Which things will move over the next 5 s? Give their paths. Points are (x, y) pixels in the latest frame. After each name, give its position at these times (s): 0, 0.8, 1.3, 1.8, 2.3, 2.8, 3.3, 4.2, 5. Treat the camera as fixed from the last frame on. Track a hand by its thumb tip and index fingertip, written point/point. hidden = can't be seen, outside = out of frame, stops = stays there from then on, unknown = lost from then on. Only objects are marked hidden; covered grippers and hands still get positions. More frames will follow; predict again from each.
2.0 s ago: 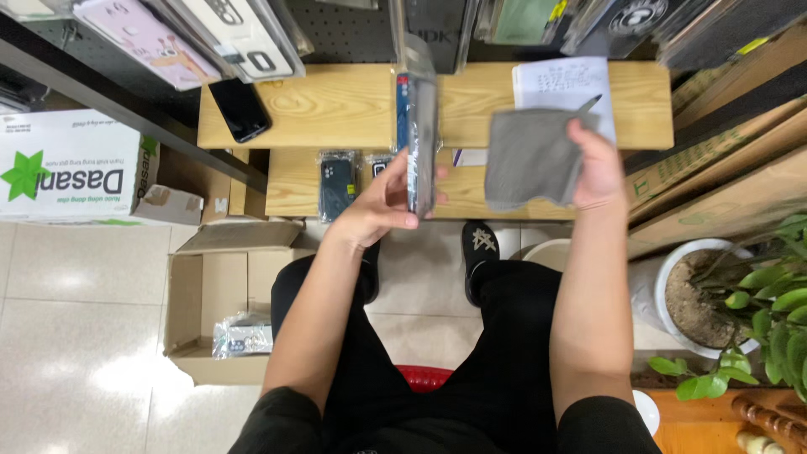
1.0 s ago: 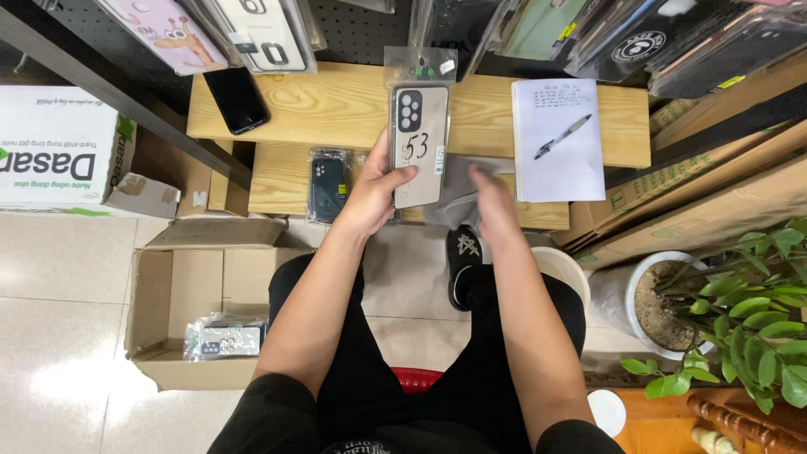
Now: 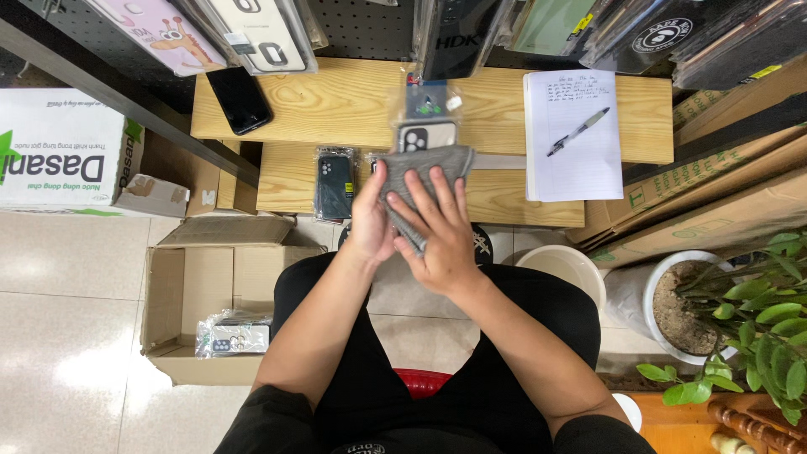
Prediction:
bagged beige phone case marked 53: (425, 170) (416, 175) (435, 182) (358, 137) (420, 154) (415, 162) (379, 139) (391, 150) (405, 159)
gray cleaning cloth: (425, 187) (484, 180) (442, 175) (396, 216) (485, 184) (488, 184) (442, 209) (462, 203) (450, 203)
left hand: (380, 163)/(423, 154) (401, 151)/(408, 128) (402, 163)/(440, 158) (317, 128)/(358, 115) (441, 179)/(437, 160) (439, 186)/(436, 165) (404, 158)/(400, 140) (415, 171)/(409, 150) (414, 171)/(411, 153)
right hand: (395, 243)/(388, 201) (503, 203)/(489, 178) (410, 224)/(406, 183) (406, 253)/(381, 231) (494, 182)/(491, 175) (495, 194)/(496, 167) (451, 214)/(450, 182) (476, 206)/(466, 167) (456, 226)/(438, 188)

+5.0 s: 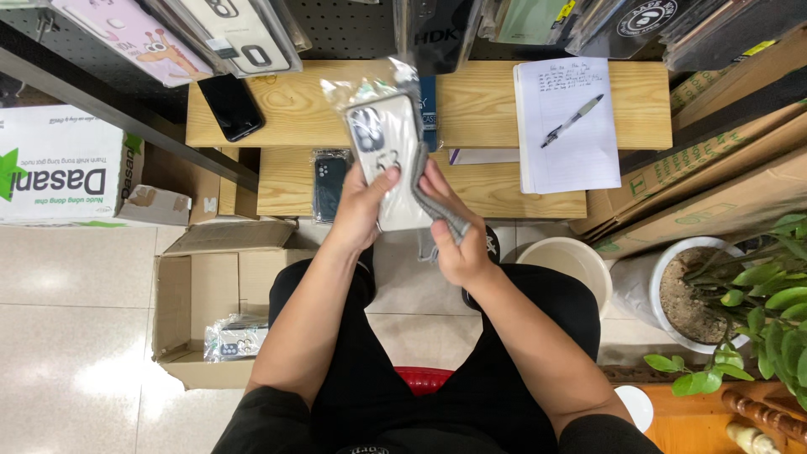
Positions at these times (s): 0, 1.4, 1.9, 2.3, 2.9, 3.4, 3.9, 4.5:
bagged beige phone case marked 53: (391, 160) (428, 184) (435, 198) (400, 160) (424, 190) (415, 181) (353, 157) (385, 165)
gray cleaning cloth: (435, 202) (495, 166) (450, 166) (410, 203) (484, 176) (425, 191) (417, 234) (397, 227)
left hand: (401, 171)/(398, 153) (426, 192)/(429, 172) (424, 172)/(455, 184) (363, 152)/(418, 151) (422, 185)/(431, 153) (384, 170)/(432, 170) (330, 140)/(362, 135) (372, 160)/(369, 133)
right hand: (442, 224)/(423, 188) (503, 192)/(493, 143) (423, 211)/(417, 162) (384, 258)/(370, 217) (496, 192)/(499, 162) (410, 237)/(397, 191) (448, 226)/(456, 227) (393, 271)/(379, 223)

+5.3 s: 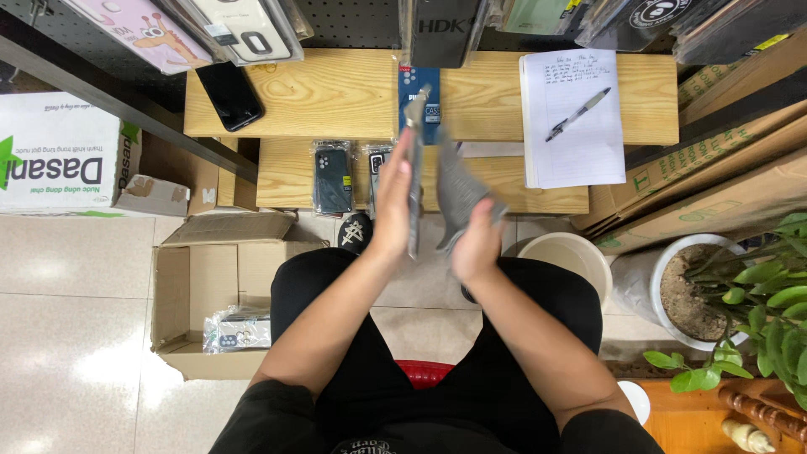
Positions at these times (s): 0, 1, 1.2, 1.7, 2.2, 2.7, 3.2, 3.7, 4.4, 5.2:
bagged beige phone case marked 53: (415, 183) (443, 213) (434, 209) (419, 216) (424, 218) (424, 214) (425, 231) (420, 231) (426, 230) (413, 233)
gray cleaning cloth: (460, 192) (469, 192) (466, 196) (438, 182) (452, 181) (503, 169) (450, 172) (441, 172) (514, 171) (440, 181)
left hand: (401, 164)/(406, 132) (444, 204)/(442, 162) (445, 195)/(450, 151) (432, 207)/(441, 184) (428, 215)/(442, 189) (424, 221)/(428, 155) (439, 221)/(442, 168) (435, 212)/(444, 154) (435, 215)/(446, 159) (421, 212)/(421, 153)
right hand: (480, 197)/(496, 195) (492, 205)/(465, 151) (501, 203)/(465, 156) (426, 225)/(412, 187) (446, 221)/(429, 182) (498, 170)/(504, 147) (457, 207)/(439, 165) (428, 214)/(427, 161) (538, 185)/(569, 178) (444, 219)/(423, 181)

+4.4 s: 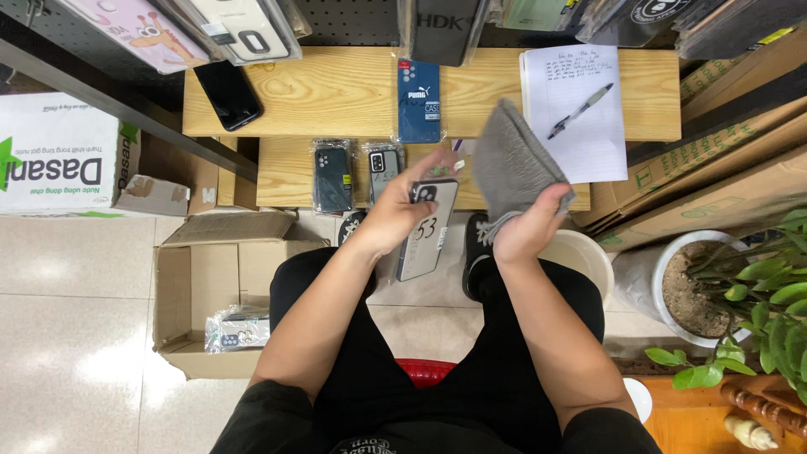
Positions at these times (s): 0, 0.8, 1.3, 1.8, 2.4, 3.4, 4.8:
bagged beige phone case marked 53: (426, 227) (413, 230) (421, 235) (420, 242) (413, 235) stops
gray cleaning cloth: (514, 166) (440, 177) (437, 179) (463, 204) (434, 175) (456, 169) (431, 182)
left hand: (435, 212)/(446, 155) (421, 209)/(421, 149) (435, 218)/(451, 169) (453, 229)/(468, 218) (425, 217)/(432, 174) (431, 214)/(428, 151) (436, 199)/(444, 163)
right hand: (538, 181)/(570, 173) (444, 215)/(423, 177) (432, 224)/(417, 169) (484, 228)/(432, 185) (431, 222)/(412, 182) (458, 180)/(448, 148) (423, 230)/(401, 189)

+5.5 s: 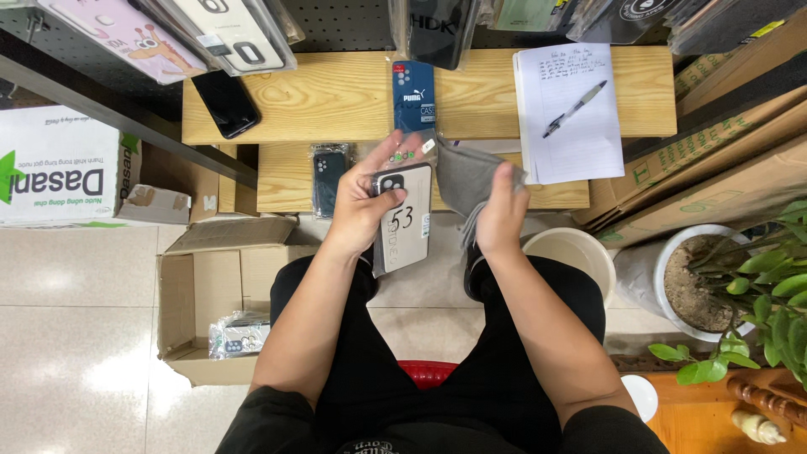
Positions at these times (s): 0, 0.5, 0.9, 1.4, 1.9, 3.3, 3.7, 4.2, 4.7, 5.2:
bagged beige phone case marked 53: (403, 217) (420, 232) (417, 227) (411, 227) (424, 208) (360, 134) (430, 180) (371, 139) (378, 142) (387, 149)
gray cleaning cloth: (472, 183) (458, 170) (479, 168) (443, 180) (439, 177) (460, 187) (468, 170) (448, 187) (442, 194) (455, 192)
left hand: (412, 202)/(399, 141) (422, 215)/(423, 156) (425, 211)/(426, 156) (414, 209)/(411, 157) (401, 160)/(426, 168) (344, 141)/(341, 113) (434, 188)/(435, 168) (360, 155)/(345, 131) (399, 160)/(391, 145) (405, 165)/(401, 153)
right hand: (504, 173)/(490, 180) (469, 175)/(450, 148) (484, 183)/(461, 145) (461, 201)/(433, 179) (432, 219)/(413, 172) (488, 153)/(488, 168) (463, 173)/(454, 149) (475, 176)/(464, 175) (449, 191)/(432, 190) (458, 183)/(451, 158)

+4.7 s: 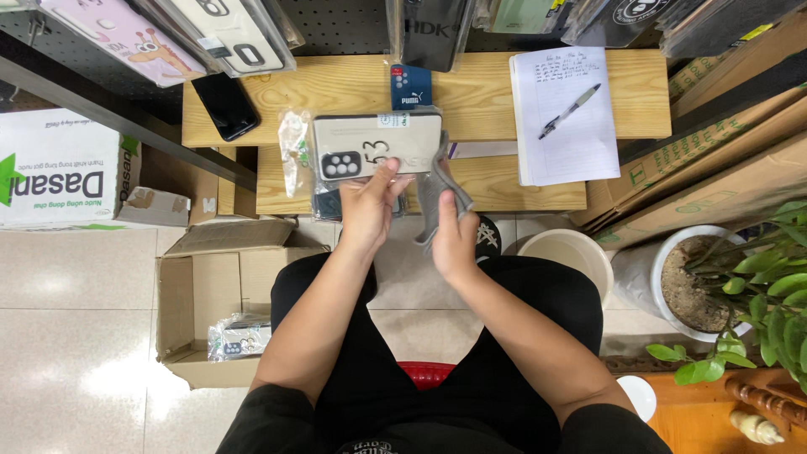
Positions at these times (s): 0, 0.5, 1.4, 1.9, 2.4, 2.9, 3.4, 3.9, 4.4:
bagged beige phone case marked 53: (376, 145) (385, 152) (378, 156) (430, 198) (425, 186) (385, 162) (428, 190) (397, 158) (439, 213)
gray cleaning cloth: (439, 195) (452, 194) (398, 203) (446, 169) (490, 156) (421, 205) (481, 152) (405, 205) (462, 168)
left hand: (396, 163)/(389, 148) (402, 168)/(399, 156) (334, 162)/(377, 137) (413, 165)/(456, 168) (415, 193)/(416, 163) (368, 161)/(371, 133) (412, 190)/(418, 163) (362, 153)/(404, 151) (438, 197)/(455, 180)
right hand: (446, 193)/(430, 192) (455, 185)/(448, 160) (367, 262)/(357, 224) (413, 219)/(412, 167) (519, 170)/(518, 165) (414, 218)/(409, 177) (489, 166)/(476, 130) (371, 256)/(364, 207) (435, 198)/(437, 144)

